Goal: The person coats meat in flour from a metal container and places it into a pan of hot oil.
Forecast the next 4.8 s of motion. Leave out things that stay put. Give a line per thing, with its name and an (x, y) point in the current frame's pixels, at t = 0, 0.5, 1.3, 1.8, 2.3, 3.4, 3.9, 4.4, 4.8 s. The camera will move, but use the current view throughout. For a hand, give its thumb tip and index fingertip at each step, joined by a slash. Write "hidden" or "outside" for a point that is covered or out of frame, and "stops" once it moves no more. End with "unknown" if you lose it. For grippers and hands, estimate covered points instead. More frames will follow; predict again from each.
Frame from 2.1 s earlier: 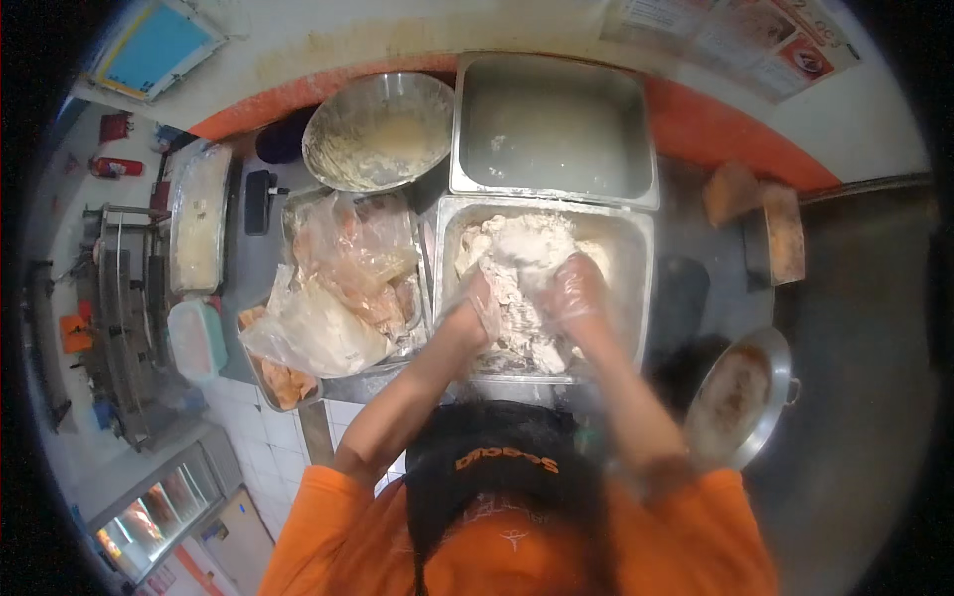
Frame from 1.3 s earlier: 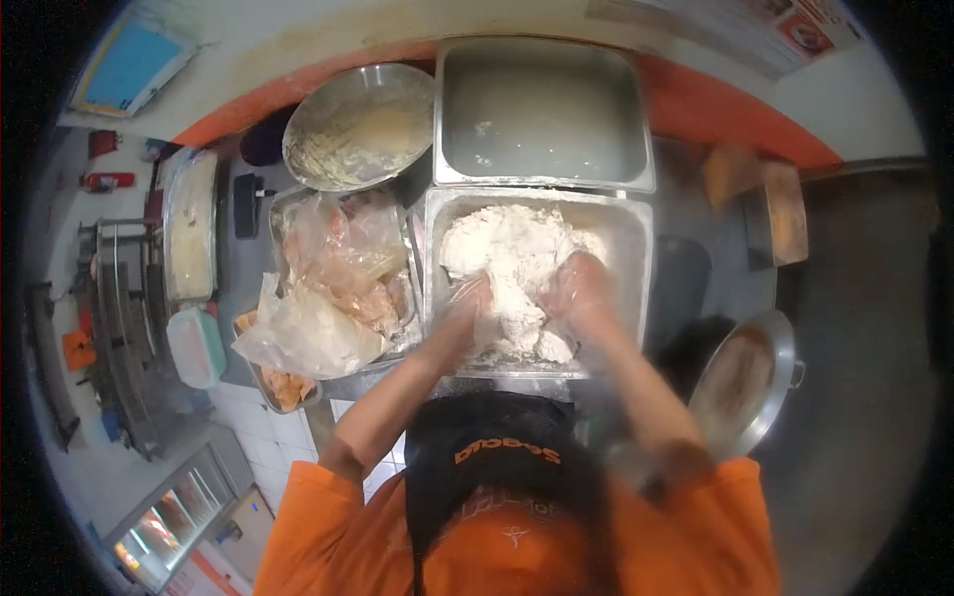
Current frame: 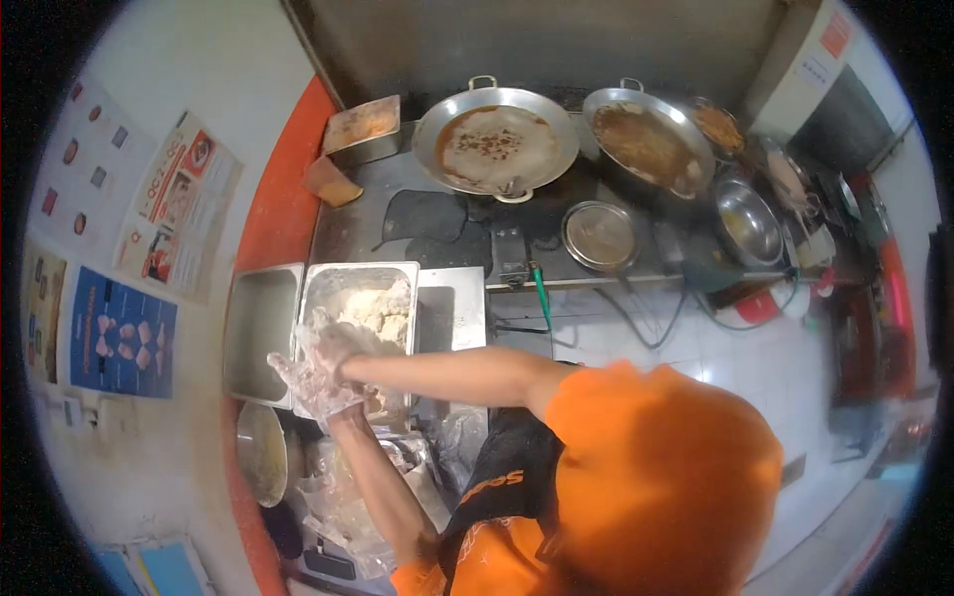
long-handled mesh strainer: (599, 235) (599, 235) (599, 235) (576, 131) (525, 130) (450, 150) (481, 127) (492, 140) (544, 145)
left hand: (305, 363)/(312, 328) (339, 360)/(329, 343) (364, 416)/(350, 413) (365, 408)/(348, 409) (381, 422)/(369, 427) (365, 400)/(364, 410) (377, 371)/(372, 391) (373, 382)/(368, 402) (382, 382)/(374, 385)
right hand: (312, 350)/(319, 345) (355, 315)/(341, 283) (637, 297)/(638, 298) (636, 209)/(640, 210) (569, 172)/(569, 174) (531, 174)/(528, 173) (549, 175)/(545, 179) (557, 181)/(553, 183) (605, 214)/(603, 208)

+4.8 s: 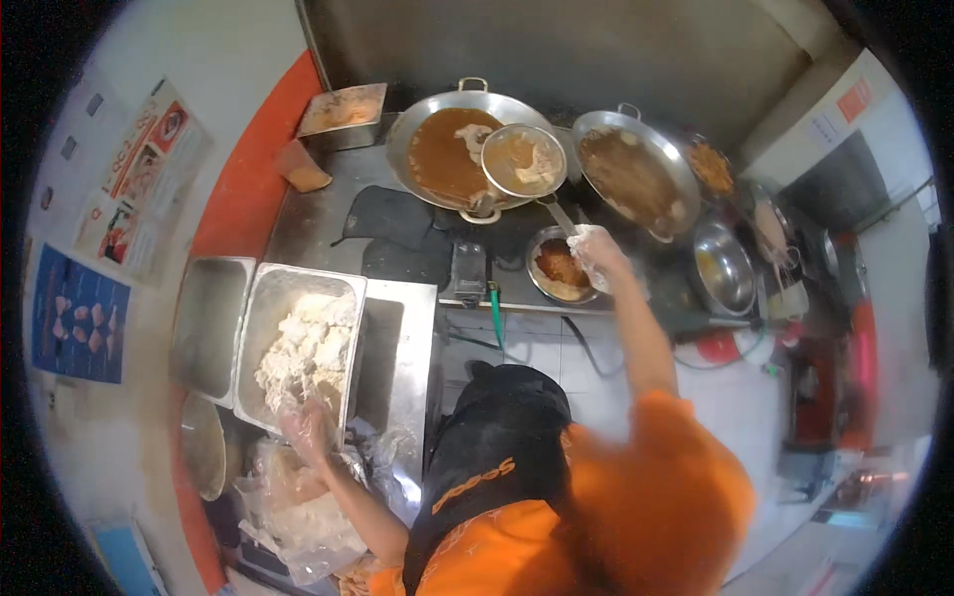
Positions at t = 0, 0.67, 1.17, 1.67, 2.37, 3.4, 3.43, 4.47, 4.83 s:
long-handled mesh strainer: (523, 161) (585, 256) (603, 255) (597, 193) (519, 121) (438, 149) (442, 147) (507, 140) (454, 159)
left hand: (319, 398)/(311, 398) (313, 396)/(304, 401) (311, 400)/(303, 403) (309, 401)/(302, 402) (310, 409)/(310, 420) (308, 411)/(306, 425) (308, 410)/(308, 424) (316, 410)/(295, 412) (318, 410)/(297, 416)
right hand: (574, 246)/(573, 239) (620, 354)/(620, 351) (619, 358)/(622, 357) (606, 305)/(607, 295) (556, 178)/(551, 176) (525, 190)/(519, 186) (528, 188)/(524, 186) (558, 199)/(562, 198) (518, 195)/(522, 199)

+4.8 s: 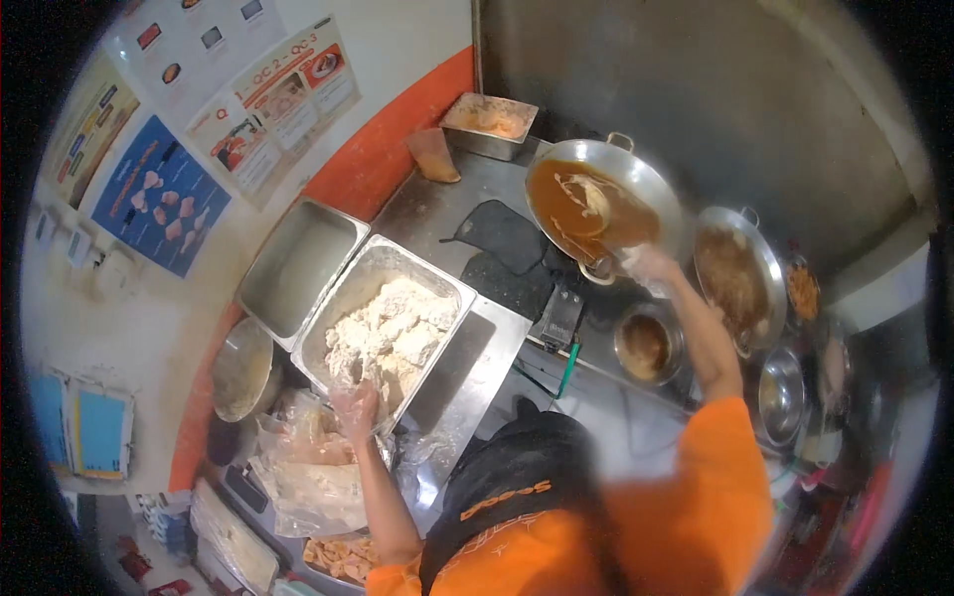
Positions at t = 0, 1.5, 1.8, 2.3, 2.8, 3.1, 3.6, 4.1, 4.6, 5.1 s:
long-handled mesh strainer: (578, 206) (643, 220) (698, 295) (665, 335) (657, 349) (645, 338) (648, 341) (648, 341) (648, 341) hidden
left hand: (369, 388)/(346, 385) (366, 385)/(361, 376) (332, 379)/(354, 366) (377, 382)/(361, 369) (379, 384)/(371, 387) (373, 390)/(360, 383) (338, 416)/(326, 409) (354, 404)/(350, 396) (357, 391)/(361, 383) (338, 339)/(346, 332)
right hand: (630, 264)/(632, 269) (665, 314)/(665, 307) (683, 410)/(689, 408) (661, 434)/(664, 432) (656, 427)/(660, 426) (632, 369)/(637, 367) (547, 362)/(546, 362) (551, 360)/(553, 363) (560, 341)/(566, 342) (402, 301)/(398, 291)

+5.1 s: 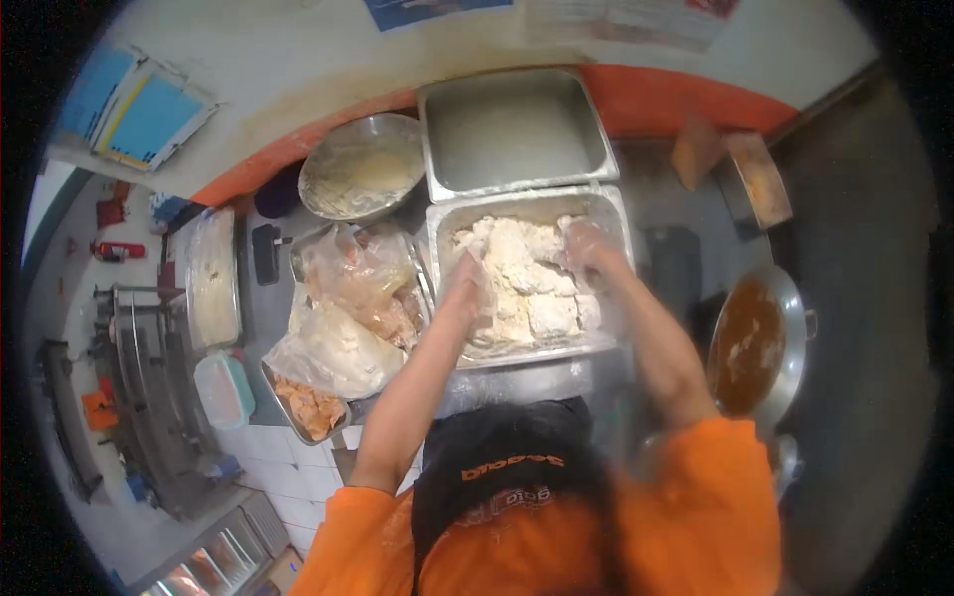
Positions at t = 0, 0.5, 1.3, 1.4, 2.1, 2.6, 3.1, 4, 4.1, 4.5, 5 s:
left hand: (487, 239)/(499, 234) (490, 266)/(504, 265) (505, 271)/(517, 276) (506, 283)/(502, 277) (522, 284)/(536, 289) (502, 292)/(506, 285) (479, 275)/(491, 276) (501, 283)/(492, 287) (487, 275)/(478, 279) (492, 268)/(492, 257) (490, 252)/(481, 241)
right hand: (568, 254)/(572, 240) (536, 265)/(537, 254) (530, 272)/(539, 261) (543, 283)/(549, 266) (594, 316)/(599, 307) (566, 298)/(568, 297) (569, 311)/(585, 282) (573, 307)/(581, 286) (588, 304)/(600, 290) (600, 298)/(602, 292) (577, 281)/(581, 262)

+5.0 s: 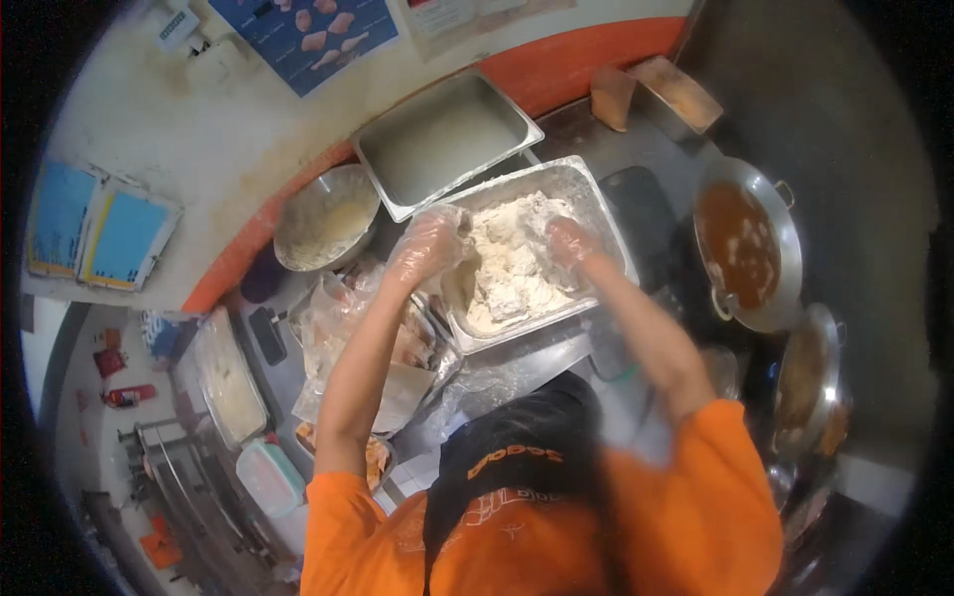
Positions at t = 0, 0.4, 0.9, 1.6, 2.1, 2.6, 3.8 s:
flour-coated meat: (543, 226) (554, 203) (725, 202) (745, 246) hidden hidden hidden
flour-coated meat: (461, 232) (459, 220) (669, 177) (726, 210) hidden hidden hidden
flour-coated meat: hidden hidden hidden hidden (504, 215) (467, 218) (423, 229)
flour-coated meat: hidden hidden hidden hidden (546, 198) (550, 231) (500, 275)
left hand: (461, 240)/(450, 236) (460, 228)/(460, 223) (678, 193)/(676, 182) (730, 223)/(728, 218) (510, 229)/(505, 226) (485, 231)/(479, 206) (418, 239)/(413, 222)
right hand: (553, 245)/(549, 227) (572, 208)/(571, 196) (735, 198)/(732, 184) (769, 245)/(768, 241) (560, 209)/(558, 211) (574, 232)/(573, 223) (505, 279)/(505, 269)

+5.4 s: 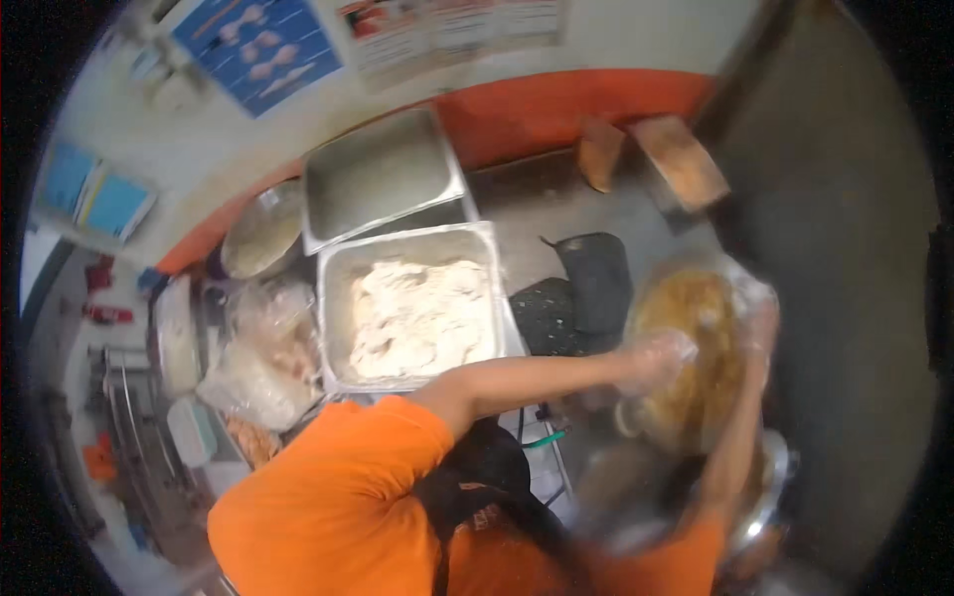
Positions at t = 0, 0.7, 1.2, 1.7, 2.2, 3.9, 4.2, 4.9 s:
flour-coated meat: hidden (401, 281) (328, 274) (315, 272) (308, 272) (374, 269) (605, 301) (673, 316)
flour-coated meat: hidden (467, 284) (450, 281) (456, 288) (434, 282) (511, 278) (681, 347) hidden
left hand: (676, 368)/(680, 363) (405, 281)/(406, 279) (324, 283)/(329, 261) (307, 283)/(314, 260) (300, 282)/(304, 258) (370, 269)/(382, 259) (600, 296)/(612, 287) (671, 318)/(668, 303)
right hand: (746, 292)/(746, 289) (473, 296)/(479, 285) (459, 301)/(467, 291) (461, 299)/(465, 295) (440, 296)/(445, 281) (538, 264)/(520, 267) (700, 355)/(687, 351) (762, 357)/(768, 344)

